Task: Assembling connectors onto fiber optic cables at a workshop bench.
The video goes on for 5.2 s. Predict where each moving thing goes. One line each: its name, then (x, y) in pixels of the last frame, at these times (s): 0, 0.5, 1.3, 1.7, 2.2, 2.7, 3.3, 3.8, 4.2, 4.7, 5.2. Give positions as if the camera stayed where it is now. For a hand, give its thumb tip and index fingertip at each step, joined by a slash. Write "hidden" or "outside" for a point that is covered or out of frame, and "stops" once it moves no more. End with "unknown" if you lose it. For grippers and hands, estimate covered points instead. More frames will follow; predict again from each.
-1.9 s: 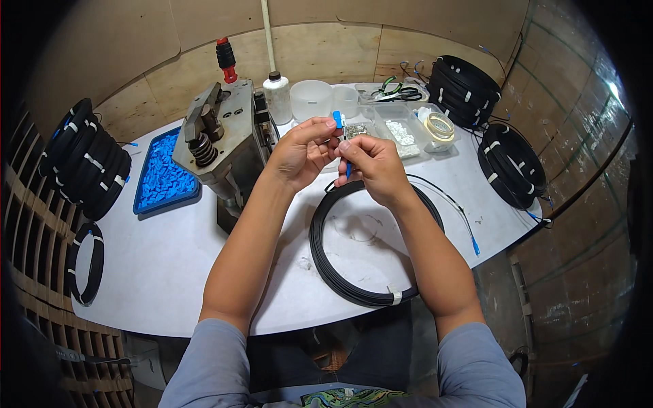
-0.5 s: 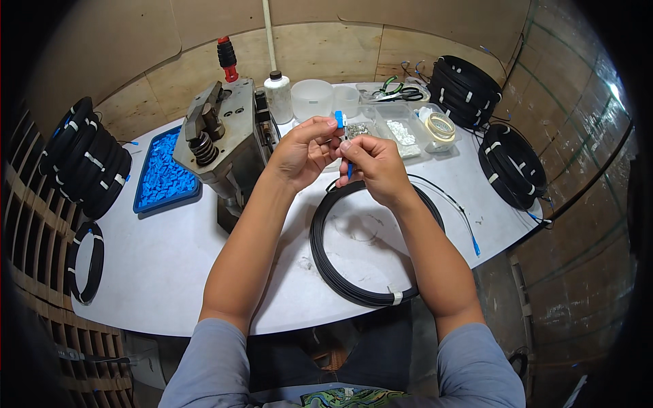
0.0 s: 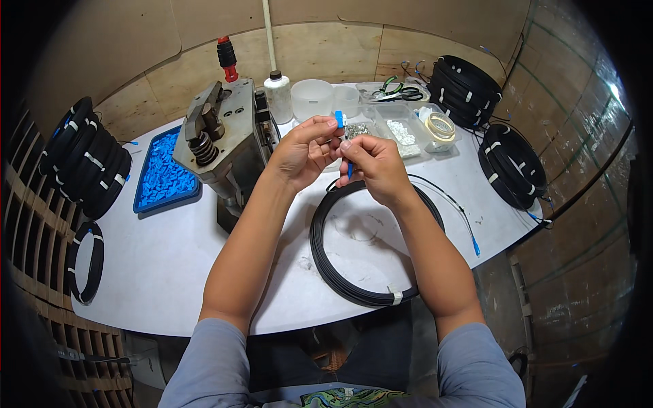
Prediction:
left hand: (330, 122)/(332, 122) (331, 121)/(333, 122) (330, 121)/(333, 121) (330, 121)/(333, 124) (331, 122)/(336, 120) (325, 119)/(330, 116) (337, 125)/(341, 121) stops

